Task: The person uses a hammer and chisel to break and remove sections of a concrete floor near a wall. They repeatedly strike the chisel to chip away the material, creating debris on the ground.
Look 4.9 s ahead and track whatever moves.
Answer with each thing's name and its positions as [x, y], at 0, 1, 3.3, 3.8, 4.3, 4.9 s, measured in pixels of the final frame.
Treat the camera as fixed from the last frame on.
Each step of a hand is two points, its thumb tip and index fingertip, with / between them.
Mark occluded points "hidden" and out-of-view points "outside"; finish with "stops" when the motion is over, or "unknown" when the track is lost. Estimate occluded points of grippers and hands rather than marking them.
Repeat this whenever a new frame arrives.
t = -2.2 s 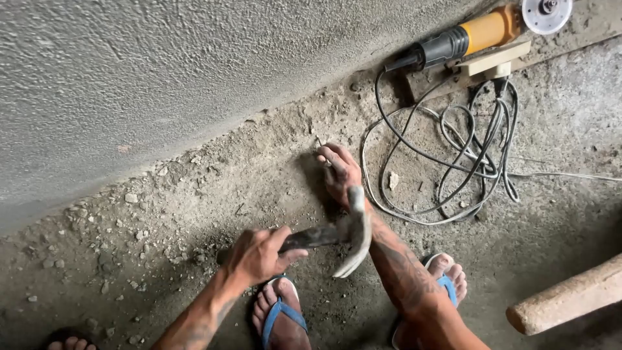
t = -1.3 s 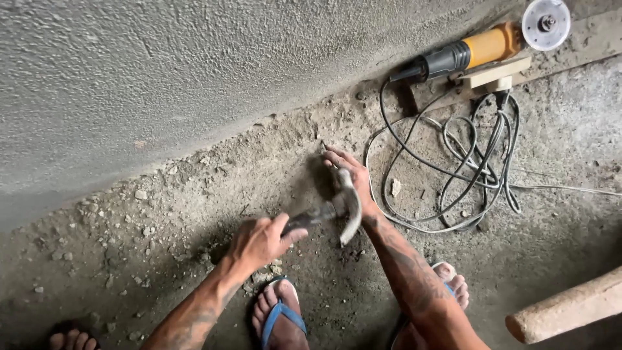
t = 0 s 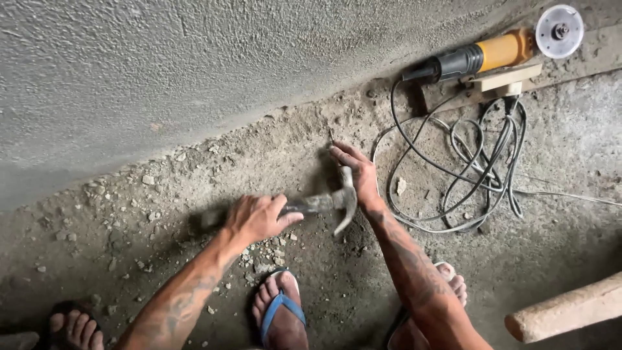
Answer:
claw hammer with dark handle: [296, 206] [290, 212] hidden [306, 250] [306, 252] [294, 259]
thin nail-like metal chisel: [333, 144] [330, 143] hidden hidden hidden [350, 135]
left hand: [300, 218]/[280, 213] [289, 223]/[270, 214] unknown
right hand: [330, 159]/[328, 150] [329, 155]/[325, 146] [296, 155]/[288, 135] [297, 196]/[282, 183] [284, 210]/[286, 207] [354, 150]/[347, 143]

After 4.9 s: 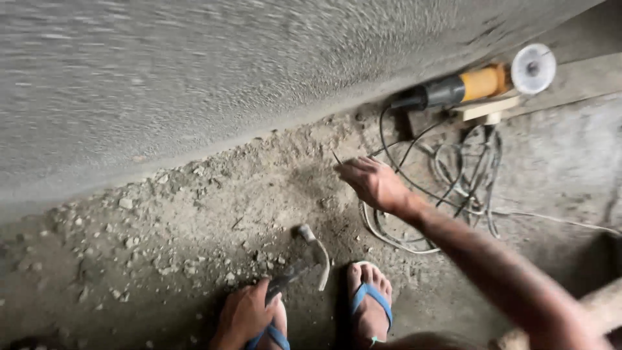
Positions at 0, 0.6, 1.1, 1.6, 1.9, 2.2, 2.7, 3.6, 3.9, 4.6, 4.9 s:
claw hammer with dark handle: [280, 282] [266, 274] [309, 216] [306, 240] [297, 237] [297, 234] [311, 247] [320, 213] [325, 214] [304, 220] [297, 210]
thin nail-like metal chisel: [339, 162] [337, 163] [342, 162] [341, 157] [335, 164] [339, 164] [337, 165] [353, 146] [352, 147] [348, 147] [346, 147]
left hand: [277, 297]/[267, 281] [266, 293]/[247, 277] [312, 233]/[288, 225] [307, 251]/[285, 241] [295, 252]/[275, 242] [296, 249]/[278, 238] [313, 260]/[294, 248] [326, 225]/[303, 223] [332, 226]/[308, 218] [303, 223]/[285, 214] [295, 220]/[278, 206]
right hand: [344, 178]/[336, 170] [337, 177]/[333, 165] [341, 175]/[336, 164] [338, 174]/[333, 162] [337, 178]/[331, 169] [338, 177]/[332, 167] [335, 175]/[331, 166] [354, 161]/[345, 153] [351, 158]/[345, 154] [343, 158]/[341, 155] [342, 159]/[339, 156]

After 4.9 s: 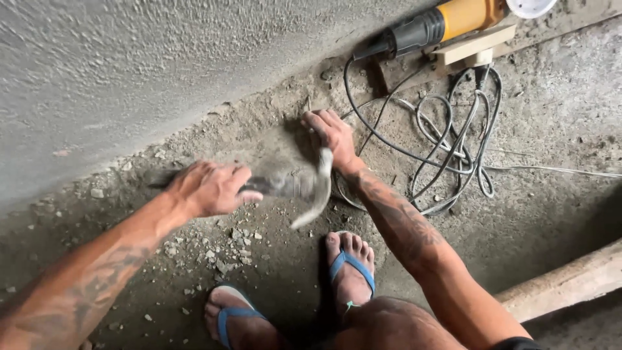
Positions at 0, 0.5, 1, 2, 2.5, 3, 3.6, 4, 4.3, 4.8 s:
claw hammer with dark handle: [260, 184] [251, 167] [265, 182] [259, 167] [265, 180] [262, 169] [266, 189] [264, 177] [272, 185] [278, 180]
thin nail-like metal chisel: [309, 110] [312, 107] [311, 106] [310, 110] [309, 105] [310, 106] [310, 103] [309, 101] [316, 95] [310, 97]
left hand: [257, 195]/[240, 181] [257, 181]/[240, 175] [267, 192]/[248, 180] [259, 189]/[239, 179] [266, 192]/[241, 179] [268, 194]/[241, 178] [272, 193]/[253, 182] [271, 196]/[251, 184] [273, 196]/[256, 187] [281, 193]/[261, 181]
right hand: [306, 124]/[304, 120] [310, 127]/[305, 119] [312, 120]/[305, 117] [305, 121]/[307, 112] [302, 117]/[303, 111] [305, 119]/[304, 113] [306, 117]/[305, 112] stops

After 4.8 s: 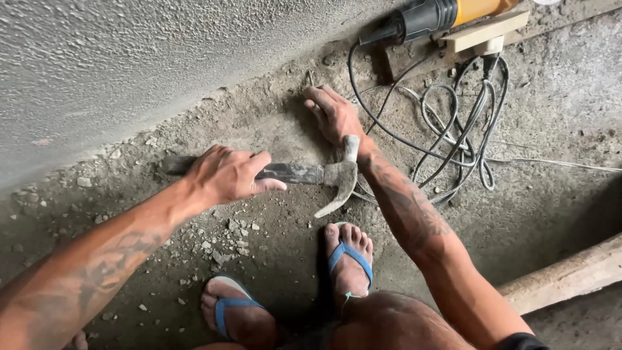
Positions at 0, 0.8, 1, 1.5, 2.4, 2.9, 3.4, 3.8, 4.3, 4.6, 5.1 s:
claw hammer with dark handle: [276, 172] [277, 181] [272, 166] [279, 175] [272, 172] [262, 160] [269, 168] [274, 166] [272, 177] [279, 191] [251, 153]
left hand: [279, 186]/[258, 173] [283, 192]/[260, 179] [276, 178]/[251, 174] [281, 186]/[255, 177] [274, 189]/[250, 176] [274, 178]/[245, 175] [275, 181]/[251, 177] [282, 180]/[257, 175] [277, 186]/[256, 172] [283, 200]/[257, 183] [267, 173]/[236, 166]

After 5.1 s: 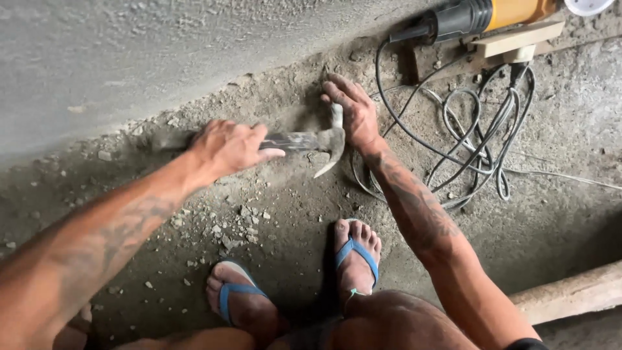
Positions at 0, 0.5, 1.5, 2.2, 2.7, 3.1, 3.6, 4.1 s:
claw hammer with dark handle: [272, 142] [272, 147] [273, 142] [280, 152] [278, 155] [272, 142] [275, 154] [265, 132]
left hand: [286, 163]/[256, 154] [281, 161]/[255, 149] [284, 147]/[261, 147] [282, 166]/[258, 156] [282, 166]/[257, 157] [279, 159]/[256, 149] [276, 164]/[255, 151] [276, 153]/[245, 143]
right hand: [325, 98]/[325, 89] [327, 93]/[323, 87] [327, 94]/[322, 85] [338, 109]/[330, 88] [336, 96]/[328, 84] [330, 92]/[329, 86] [331, 95]/[326, 81] [327, 98]/[324, 83]

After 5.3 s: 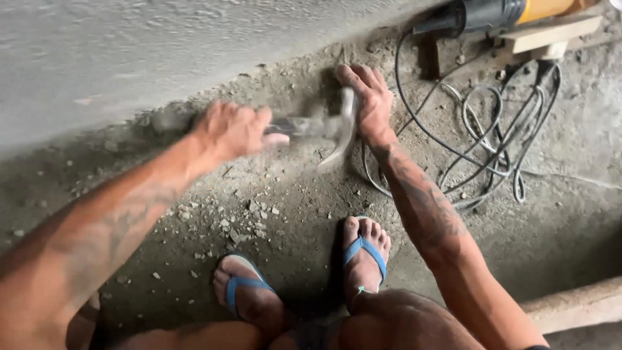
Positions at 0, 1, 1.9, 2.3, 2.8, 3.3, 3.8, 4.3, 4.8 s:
claw hammer with dark handle: [276, 126] [247, 168] [248, 170] [248, 169] [248, 169] [248, 172] [253, 173] [260, 175] [267, 187]
thin nail-like metal chisel: [344, 61] hidden hidden [350, 67] [348, 60] [348, 66] [348, 73] [348, 79] [318, 71]
left hand: [296, 151]/[266, 129] [250, 184]/[231, 175] [249, 185]/[235, 172] [250, 186]/[237, 173] [242, 181]/[241, 170] [253, 186]/[233, 176] [257, 192]/[241, 175] [254, 202]/[241, 204] [279, 216]/[268, 225]
right hand: [345, 81]/[338, 69] [335, 116]/[311, 96] [351, 83]/[348, 70] [353, 85]/[348, 78] [362, 73]/[349, 67] [360, 82]/[356, 72] [364, 81]/[363, 69] [348, 100]/[340, 88] [321, 87]/[310, 81]

